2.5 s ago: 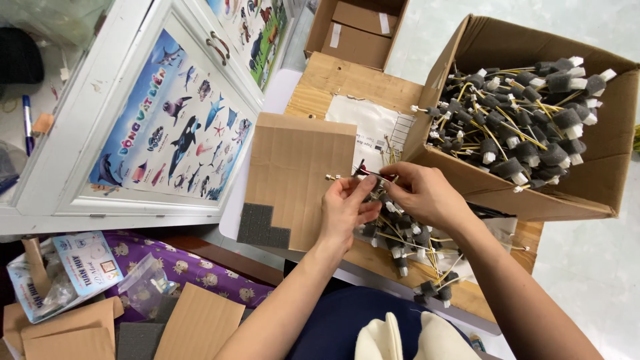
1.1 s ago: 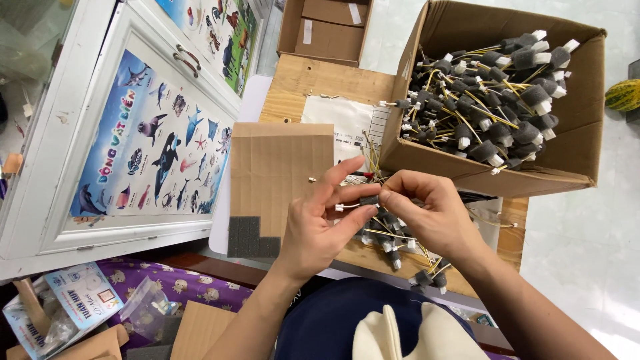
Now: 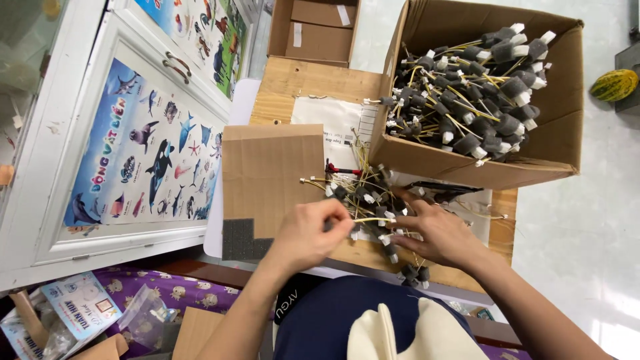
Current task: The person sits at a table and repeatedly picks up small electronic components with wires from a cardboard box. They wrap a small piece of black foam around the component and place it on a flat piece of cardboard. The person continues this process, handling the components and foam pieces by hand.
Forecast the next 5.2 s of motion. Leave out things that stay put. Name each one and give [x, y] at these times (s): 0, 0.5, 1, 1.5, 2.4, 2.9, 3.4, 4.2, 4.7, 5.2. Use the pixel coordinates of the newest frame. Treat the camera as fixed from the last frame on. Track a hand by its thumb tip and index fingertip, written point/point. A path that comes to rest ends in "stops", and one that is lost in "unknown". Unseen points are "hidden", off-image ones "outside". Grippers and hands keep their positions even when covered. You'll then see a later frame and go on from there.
yellow wire with white connectors: [366, 219] [343, 171] [345, 172] [353, 171] [351, 174] [350, 182] [356, 199] [361, 208] hidden hidden
black foam piece: hidden [250, 229] [250, 226] [242, 226] [352, 184] [343, 168] [349, 193] [360, 207] hidden hidden
left hand: [350, 225]/[346, 228] [331, 219]/[338, 212] [248, 238]/[250, 207] [256, 242]/[240, 221] [344, 181]/[346, 184] [295, 155]/[352, 171] [340, 185]/[353, 173] [359, 211]/[357, 171] [309, 189]/[305, 186] [309, 197]/[303, 192]
right hand: [396, 243]/[394, 229] [357, 177]/[349, 168] [354, 184]/[342, 167] [358, 181]/[354, 160] [360, 180]/[354, 167] [367, 184]/[365, 172] [376, 210]/[371, 201] [372, 202]/[371, 207] [428, 126]/[420, 117] [352, 227]/[350, 202]

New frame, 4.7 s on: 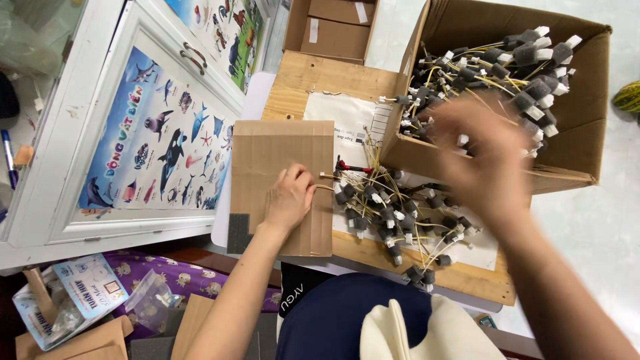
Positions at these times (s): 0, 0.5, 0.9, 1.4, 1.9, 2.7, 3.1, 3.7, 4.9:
yellow wire with white connectors: [326, 187] [324, 194] [323, 201] [292, 207] [347, 166] [358, 166] [362, 168] [361, 169] [345, 194]
black foam piece: hidden hidden hidden hidden [243, 223] [240, 227] [285, 192] [352, 174] [333, 187]
left hand: [313, 187]/[310, 184] [313, 195]/[307, 191] [314, 205]/[307, 201] [282, 207]/[282, 205] [333, 157]/[335, 153] [249, 234]/[239, 227] [285, 205]/[276, 198] [349, 181]/[349, 180] [310, 164]/[336, 158]
right hand: [438, 128]/[430, 118] [355, 227]/[355, 202] [362, 220]/[348, 195] [381, 202]/[372, 180] [356, 170]/[352, 158] [367, 174]/[359, 165] [365, 174]/[363, 168] [365, 174]/[364, 166] [361, 203]/[354, 192]

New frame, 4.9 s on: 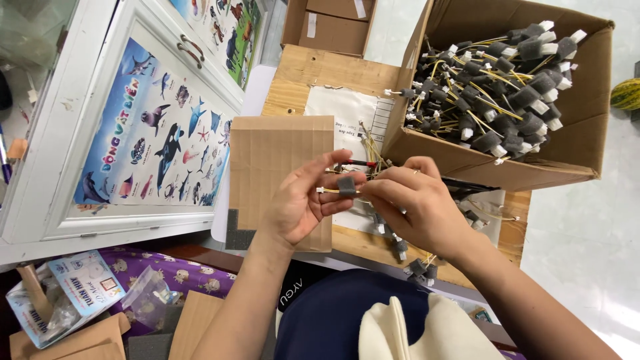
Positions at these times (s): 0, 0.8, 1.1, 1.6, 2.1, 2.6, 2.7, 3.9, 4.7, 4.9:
yellow wire with white connectors: hidden hidden hidden [401, 205] [370, 193] [369, 195] [370, 198] [356, 158] [357, 164] [358, 164]
yellow wire with white connectors: hidden hidden hidden hidden hidden hidden hidden [283, 178] [299, 173] [299, 173]
left hand: [319, 161]/[345, 155] [407, 211]/[409, 194] [443, 259]/[429, 240] [396, 209]/[395, 208] [358, 201]/[354, 200] [363, 209]/[358, 207] [356, 203]/[352, 203] [333, 153]/[340, 148] [241, 227]/[230, 219] [242, 231]/[226, 224]
right hand: [372, 202]/[364, 191] [469, 112]/[468, 102] [480, 115]/[479, 104] [425, 198]/[414, 189] [394, 197]/[398, 192] [382, 191]/[387, 210] [385, 190]/[384, 208] [363, 164]/[358, 160] [363, 173]/[357, 160] [364, 173]/[358, 160]

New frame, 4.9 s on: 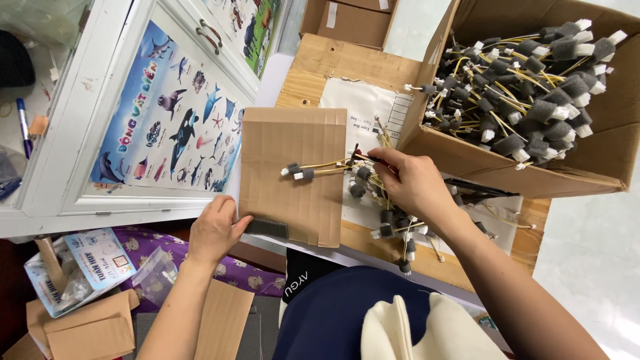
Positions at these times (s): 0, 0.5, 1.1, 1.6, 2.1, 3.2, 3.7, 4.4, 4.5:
yellow wire with white connectors: [370, 158] [376, 159] [378, 158] [377, 159] [367, 176] [370, 192] [496, 96] hidden hidden
black foam piece: [238, 215] [328, 177] [371, 164] [367, 171] [365, 163] [370, 188] [490, 97] hidden hidden
yellow wire with white connectors: [312, 166] [312, 166] [312, 166] [312, 166] [312, 166] [312, 166] [313, 164] [333, 170] [331, 169]
yellow wire with white connectors: [324, 172] [324, 172] [324, 172] [324, 172] [324, 172] [324, 172] [324, 172] [321, 201] [331, 206]
left hand: [250, 221]/[234, 213] [322, 185]/[313, 174] [364, 172]/[364, 170] [367, 159]/[365, 166] [321, 142]/[370, 161] [370, 205]/[351, 138] [297, 166]/[290, 150] [321, 194]/[323, 196] [329, 196]/[335, 194]
right hand: [375, 167]/[370, 154] [381, 165]/[380, 155] [384, 164]/[384, 157] [384, 167]/[384, 157] [384, 178]/[382, 169] [387, 187]/[384, 197] [510, 102]/[509, 95] [332, 184]/[324, 175] [335, 182]/[325, 174]

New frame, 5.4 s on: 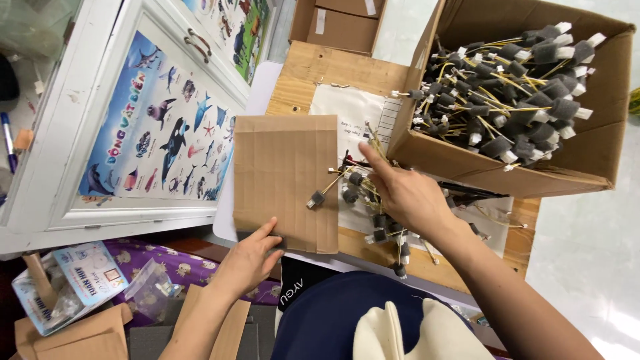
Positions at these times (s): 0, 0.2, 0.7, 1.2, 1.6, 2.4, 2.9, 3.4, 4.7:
yellow wire with white connectors: [364, 165] [366, 166] [366, 163] [366, 166] [367, 168] [365, 176] [361, 185] [363, 197] hidden
black foam piece: [279, 242] [276, 243] [269, 240] [358, 178] [361, 174] [360, 171] [357, 179] [367, 196] hidden
yellow wire with white connectors: [329, 187] [329, 187] [329, 187] [329, 187] [329, 187] hidden hidden hidden [359, 163]
left hand: [277, 254]/[277, 240] [280, 255]/[276, 243] [275, 257]/[259, 267] [347, 186]/[344, 181] [354, 177]/[352, 175] [318, 148]/[363, 164] [319, 154]/[345, 140] [364, 201]/[351, 147] [317, 223]/[317, 214]
right hand: [373, 179]/[364, 144] [373, 175]/[376, 131] [372, 172]/[368, 155] [374, 174]/[371, 163] [375, 175]/[371, 163] [379, 181]/[381, 176] [377, 198]/[376, 189] [381, 189]/[379, 200] [363, 168]/[359, 160]

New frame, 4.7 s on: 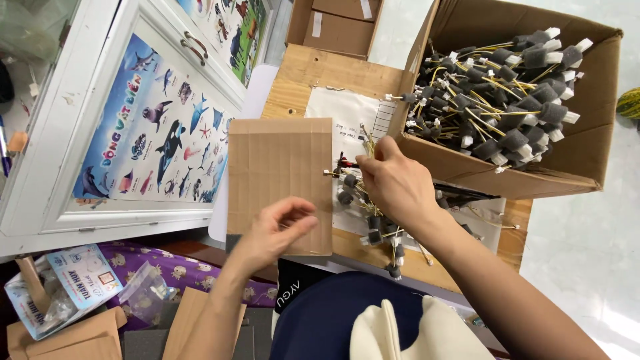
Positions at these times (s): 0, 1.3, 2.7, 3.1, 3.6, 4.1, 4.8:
yellow wire with white connectors: [358, 165] [367, 165] [358, 187] [365, 186] [414, 160] hidden hidden
black foam piece: hidden [348, 181] [353, 181] [362, 185] [416, 160] hidden hidden
yellow wire with white connectors: hidden hidden hidden hidden hidden [369, 222] [404, 225]
left hand: [316, 225]/[317, 216] [342, 191]/[332, 171] [355, 186]/[357, 156] [358, 202]/[344, 133] [385, 197]/[379, 151] [356, 225]/[353, 226] [377, 230]/[383, 209]
right hand: [363, 170]/[359, 162] [372, 172]/[370, 161] [375, 194]/[369, 183] [378, 185]/[380, 192] [436, 168]/[434, 165] [547, 158]/[535, 144] [424, 237]/[412, 225]

